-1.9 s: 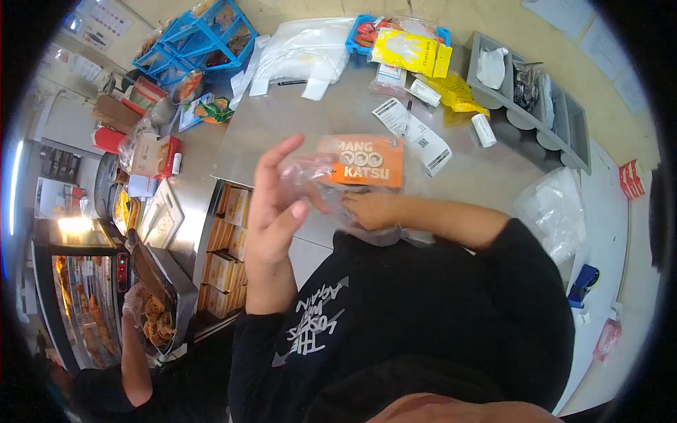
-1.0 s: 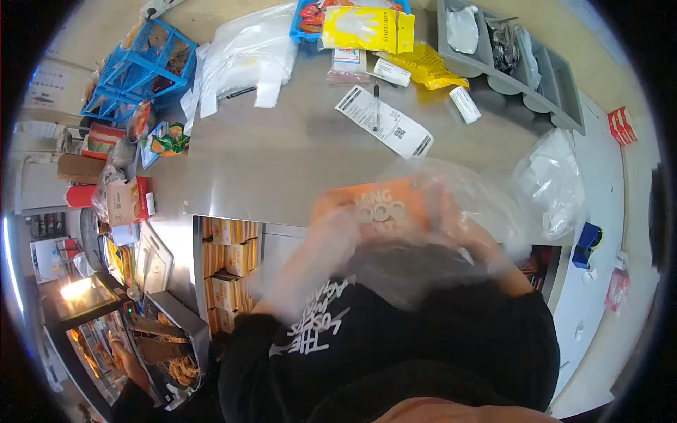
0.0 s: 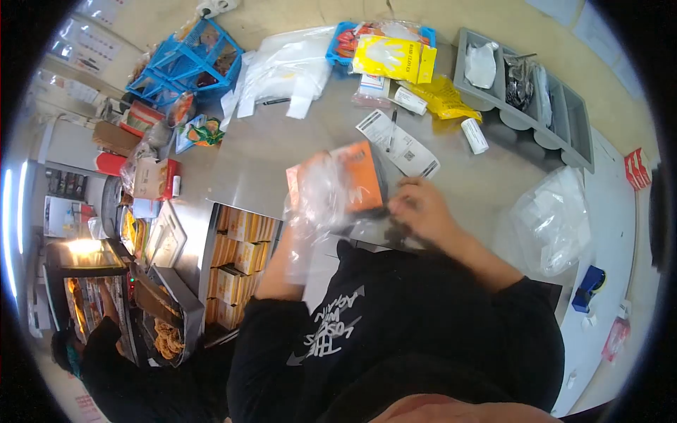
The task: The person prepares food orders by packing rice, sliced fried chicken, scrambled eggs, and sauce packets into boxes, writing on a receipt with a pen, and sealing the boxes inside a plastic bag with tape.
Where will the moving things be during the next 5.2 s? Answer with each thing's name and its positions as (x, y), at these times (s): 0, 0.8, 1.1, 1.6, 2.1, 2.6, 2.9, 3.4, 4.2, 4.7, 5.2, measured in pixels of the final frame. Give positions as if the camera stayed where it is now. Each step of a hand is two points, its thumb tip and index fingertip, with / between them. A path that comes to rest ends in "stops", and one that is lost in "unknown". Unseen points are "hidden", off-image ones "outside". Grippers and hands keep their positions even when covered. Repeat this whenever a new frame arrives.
orange Mang Katsu food box: (338, 182) (383, 204) (396, 220) (394, 205) (399, 204) (365, 212) (373, 207) (387, 200) (384, 211) (382, 212) (411, 215)
clear plastic carrier bag: (326, 197) (370, 218) (390, 211) (369, 208) (375, 207) (392, 207) (422, 200) (413, 221) (405, 203) (404, 200) (418, 200)
left hand: (338, 173)/(338, 172) (415, 219)/(406, 204) (409, 203)/(401, 206) (389, 197)/(384, 209) (392, 195)/(385, 196) (412, 209)/(409, 201) (409, 228)/(408, 215) (395, 218)/(401, 202) (390, 218)/(391, 213) (392, 220)/(392, 214) (401, 226)/(393, 206)
right hand: (395, 196)/(401, 181) (361, 234)/(350, 221) (428, 195)/(427, 172) (482, 51)/(491, 42) (487, 79)/(489, 77) (414, 209)/(411, 195) (408, 236)/(396, 218) (410, 235)/(403, 232) (401, 222)/(400, 204) (402, 217)/(397, 196) (425, 152)/(425, 118)

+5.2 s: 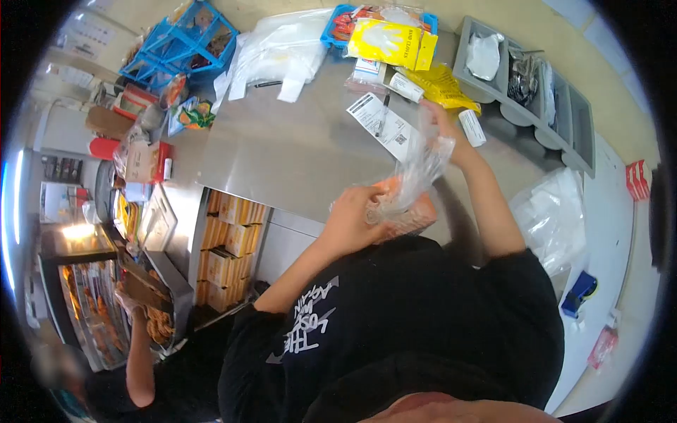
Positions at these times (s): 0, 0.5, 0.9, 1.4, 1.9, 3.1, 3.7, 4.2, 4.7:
orange Mang Katsu food box: (400, 207) (424, 188) (440, 173) stops
clear plastic carrier bag: (407, 192) (427, 169) (441, 166) stops
printed paper receipt: (385, 127) (520, 164) (536, 249) (572, 315) (574, 275) (464, 203) (467, 200) (466, 198) (456, 189)
strip of clear tape: hidden hidden hidden hidden (563, 317) (527, 216) (479, 182) hidden hidden
left hand: (386, 220)/(380, 198) (426, 184)/(413, 179) (506, 252)/(519, 226) (570, 302)/(587, 300) (566, 306)/(577, 301) (455, 215)/(469, 207) (450, 230)/(477, 206) (454, 237)/(480, 206) (446, 222)/(476, 200)
right hand: (418, 142)/(419, 107) (516, 193)/(517, 182) (516, 287)/(519, 276) (574, 324)/(574, 321) (565, 320)/(562, 319) (535, 209)/(533, 208) (480, 181)/(485, 177) (588, 312)/(587, 313) (577, 319)/(575, 317)

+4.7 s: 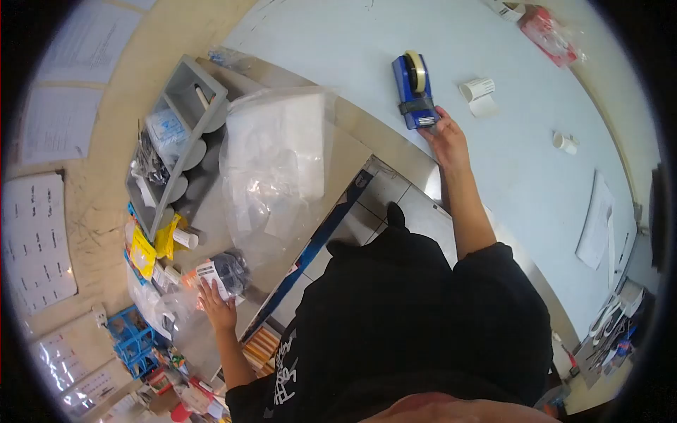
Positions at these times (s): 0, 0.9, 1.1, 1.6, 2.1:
orange Mang Katsu food box: (214, 277) (208, 284) (210, 283) (219, 280) (203, 235)
clear plastic carrier bag: (209, 283) (204, 279) (206, 277) (206, 283) (171, 230)
printed paper receipt: (213, 280) (220, 298) (222, 297) (211, 292) (216, 266)
strip of clear tape: hidden (403, 135) (230, 296) hidden hidden
left hand: (231, 298)/(212, 280) (224, 301)/(208, 287) (227, 301)/(212, 288) (196, 300)/(187, 301) (127, 283)/(141, 279)
right hand: (441, 122)/(437, 123) (401, 145)/(399, 131) (227, 296)/(226, 283) (250, 287)/(253, 280) (436, 281)/(441, 278)

